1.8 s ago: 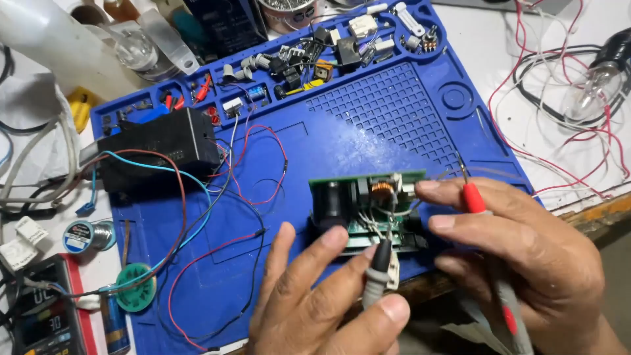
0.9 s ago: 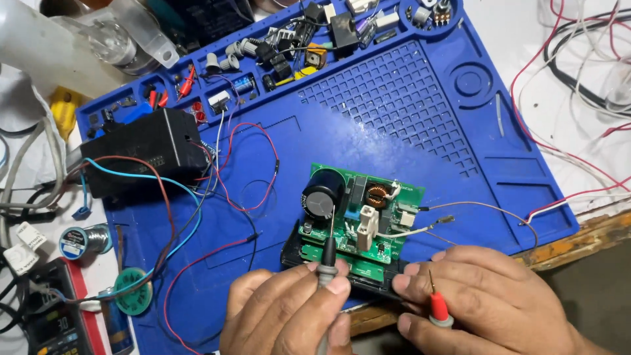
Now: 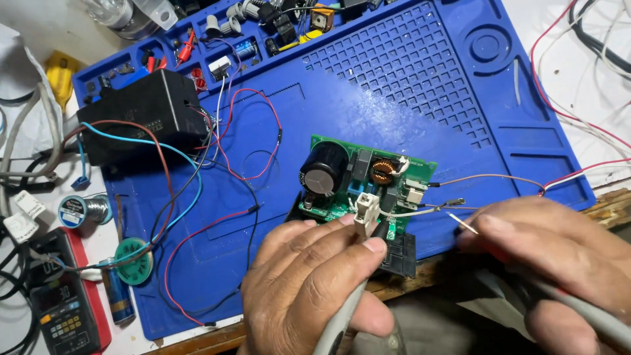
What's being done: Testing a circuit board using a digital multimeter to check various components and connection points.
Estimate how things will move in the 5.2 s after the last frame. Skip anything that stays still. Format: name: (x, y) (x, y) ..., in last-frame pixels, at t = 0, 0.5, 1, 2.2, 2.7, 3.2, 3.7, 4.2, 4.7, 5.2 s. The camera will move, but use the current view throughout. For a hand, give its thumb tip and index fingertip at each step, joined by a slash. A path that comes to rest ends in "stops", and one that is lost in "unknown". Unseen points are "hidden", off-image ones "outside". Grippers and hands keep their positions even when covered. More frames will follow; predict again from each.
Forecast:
green circuit board with black base: (363, 199) (361, 204) (362, 211) (367, 210) (369, 211) (370, 211) (367, 214) (370, 212) (370, 208) (372, 207)
red-tipped gray multimeter probe: (562, 298) (521, 284) (521, 286) (529, 282) stops
black-tipped gray multimeter probe: (345, 311) (341, 307) (341, 303) (380, 304) (383, 306) (387, 305) (381, 302) (378, 295) (369, 291) (369, 290)
left hand: (396, 319)/(375, 245) (389, 318)/(368, 250) (386, 316)/(367, 249) (436, 302)/(394, 250) (440, 314)/(395, 250) (440, 307)/(396, 245) (437, 307)/(392, 243) (440, 294)/(393, 239) (435, 283)/(390, 241) (436, 287)/(392, 240)
right hand: (562, 326)/(485, 221) (452, 266)/(447, 236) (445, 269)/(441, 233) (440, 259)/(435, 237) (440, 259)/(438, 236) (443, 259)/(439, 237) (438, 260)/(436, 236) (440, 257)/(437, 236) (437, 262)/(436, 236) (443, 257)/(437, 236)

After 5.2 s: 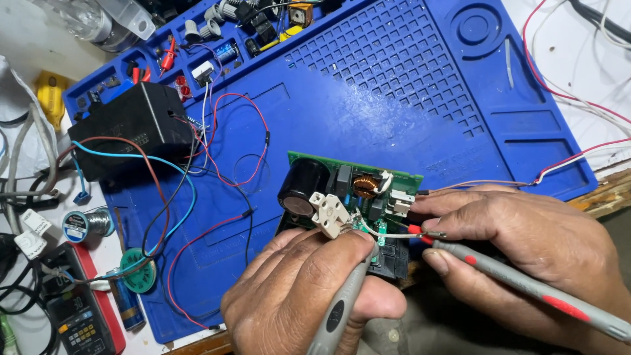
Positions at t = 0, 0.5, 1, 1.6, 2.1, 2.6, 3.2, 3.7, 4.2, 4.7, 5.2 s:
green circuit board with black base: (351, 210) (349, 219) (353, 218) (354, 215) (351, 223) stops
red-tipped gray multimeter probe: (517, 280) (516, 287) (516, 291) (515, 292) (509, 301) (504, 300) (509, 300) stops
black-tipped gray multimeter probe: (341, 301) (332, 306) (365, 313) (366, 329) (390, 333) (400, 329) (404, 332) (400, 331) (289, 321) (250, 308) (251, 309)
left hand: (403, 298)/(368, 245) (395, 295)/(359, 245) (426, 307)/(379, 249) (410, 342)/(372, 267) (421, 348)/(392, 285) (442, 334)/(397, 292) (442, 331)/(398, 288) (441, 321)/(396, 287) (354, 282)/(337, 246) (342, 262)/(336, 242) (342, 261)/(336, 242)
right hand: (431, 255)/(423, 233) (424, 261)/(427, 238) (424, 263)/(424, 238) (430, 266)/(424, 237) (425, 269)/(410, 244) (426, 276)/(408, 249) (427, 273)/(411, 244) (429, 271)/(424, 245) stops

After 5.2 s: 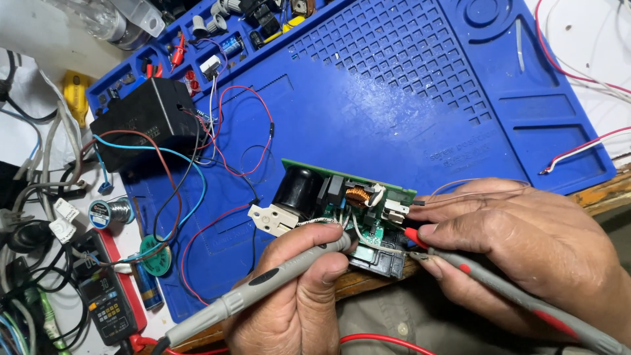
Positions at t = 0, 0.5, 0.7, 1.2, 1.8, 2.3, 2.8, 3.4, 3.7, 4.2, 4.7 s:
green circuit board with black base: (345, 215) (345, 215) (345, 218) (343, 224) (342, 228) (357, 239) (352, 233) (349, 233) (350, 232) (352, 231) (367, 219)
red-tipped gray multimeter probe: (510, 292) (511, 293) (511, 297) (499, 300) (502, 301) (499, 307) (496, 309) (495, 311) (494, 310) (494, 311) (508, 301)
black-tipped gray multimeter probe: (248, 292) (248, 293) (249, 295) (276, 297) (298, 316) (314, 322) (344, 326) (360, 322) (364, 322) (378, 324) (403, 317)
left hand: (336, 248)/(333, 230) (334, 250)/(334, 230) (333, 254)/(333, 233) (327, 273)/(327, 245) (337, 334)/(319, 268) (393, 313)/(364, 262) (404, 317)/(374, 267) (409, 312)/(380, 267) (413, 308)/(380, 263) (427, 301)/(383, 258) (437, 266)/(393, 246)
right hand: (425, 260)/(419, 235) (424, 258)/(421, 238) (431, 266)/(416, 242) (423, 269)/(410, 242) (431, 271)/(424, 249) (424, 269)/(412, 251) (427, 275)/(403, 244) (430, 283)/(414, 253) (426, 280)/(413, 256) (428, 283)/(408, 248) (425, 273)/(408, 238)

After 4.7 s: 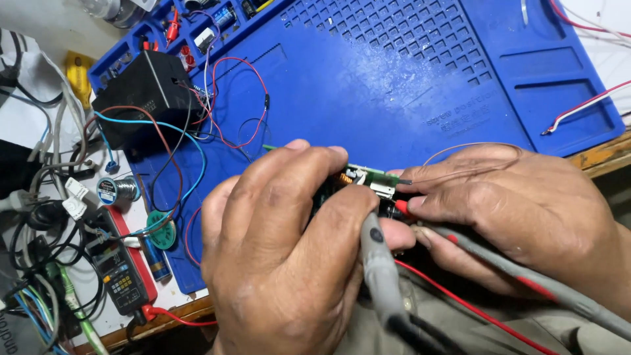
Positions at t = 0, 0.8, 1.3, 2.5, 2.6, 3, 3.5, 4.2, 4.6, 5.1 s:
green circuit board with black base: (353, 179) (375, 161) (377, 157) (380, 224) (382, 222) hidden hidden (366, 149) (359, 165) (364, 165)
red-tipped gray multimeter probe: (498, 260) (514, 273) (509, 272) (518, 273) (517, 271) (513, 258) (513, 254) (516, 270) (509, 275) (508, 272)
black-tipped gray multimeter probe: (380, 266) (400, 178) (409, 165) (405, 126) (408, 114) (421, 95) (419, 81) (385, 163) (370, 220) (355, 227)
left hand: (413, 214)/(372, 199) (374, 192)/(358, 205) (371, 190)/(353, 204) (381, 176)/(355, 182) (387, 172)/(350, 181) (394, 173)/(358, 178) (394, 166)/(356, 173) (384, 191)/(349, 195) (403, 215)/(371, 187) (425, 207)/(378, 188)
right hand: (415, 236)/(399, 203) (427, 231)/(417, 208) (429, 232)/(425, 207) (426, 229)/(423, 213) (427, 227)/(424, 208) (431, 219)/(432, 195) (431, 218)/(431, 192) (434, 230)/(419, 208) (423, 248)/(431, 212) (423, 239)/(427, 209)

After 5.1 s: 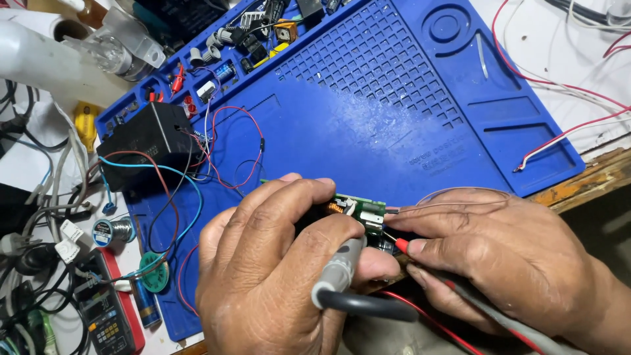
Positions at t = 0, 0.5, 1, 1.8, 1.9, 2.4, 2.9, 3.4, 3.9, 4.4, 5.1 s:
green circuit board with black base: (347, 209) (346, 205) (346, 200) (344, 195) (345, 194) (343, 190) (343, 193) (336, 198) (365, 214) stops
black-tipped gray multimeter probe: (337, 271) (355, 254) (379, 225) (379, 216) (375, 214) (357, 207) (356, 212) (345, 220) (326, 220) (325, 216) (325, 213)
left hand: (399, 251)/(359, 233) (366, 233)/(360, 224) (385, 224)/(352, 230) (383, 233)/(353, 228) (384, 231)/(348, 229) (382, 239)/(350, 221) (384, 238)/(343, 226) (376, 250)/(347, 226) (348, 260)/(344, 232) (342, 261)/(343, 233) (343, 264)/(344, 229)
right hand: (409, 279)/(409, 250) (419, 283)/(401, 249) (414, 271)/(379, 241) (420, 266)/(391, 249) (419, 268)/(388, 249) (414, 260)/(390, 239) (415, 262)/(374, 233) (414, 261)/(382, 237) (418, 263)/(405, 245) (419, 264)/(410, 243) (420, 263)/(404, 241)

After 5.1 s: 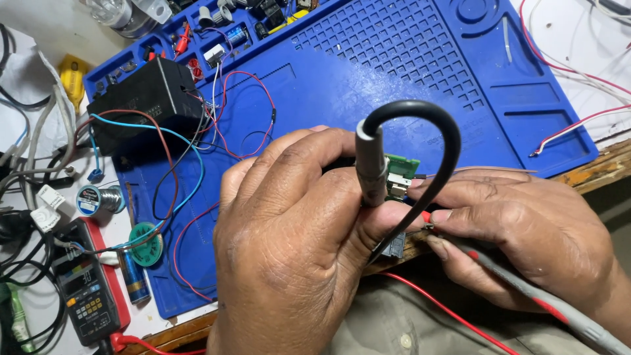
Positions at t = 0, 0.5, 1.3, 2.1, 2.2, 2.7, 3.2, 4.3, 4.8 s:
green circuit board with black base: (397, 177) (401, 173) (399, 167) (371, 180) (372, 180) (364, 190) (364, 198) (346, 209) (352, 206)
red-tipped gray multimeter probe: (516, 282) (515, 284) (514, 279) (509, 287) (510, 286) (500, 287) (511, 287) (490, 297) (493, 288)
black-tipped gray multimeter probe: (371, 166) (378, 137) (374, 128) (324, 227) (321, 221) (333, 267) (346, 270) (346, 287) (341, 286)
left hand: (401, 211)/(381, 189) (408, 182)/(375, 194) (398, 177)/(377, 188) (401, 222)/(375, 192) (402, 218)/(374, 187) (415, 236)/(379, 204) (412, 250)/(378, 218) (390, 285)/(361, 239) (407, 255)/(372, 217)
right hand: (438, 238)/(427, 213) (435, 238)/(436, 218) (432, 236)/(416, 222) (426, 250)/(422, 221) (424, 250)/(428, 217) (428, 259)/(429, 232) (433, 256)/(434, 229) (428, 260)/(416, 230) (427, 250)/(422, 229)

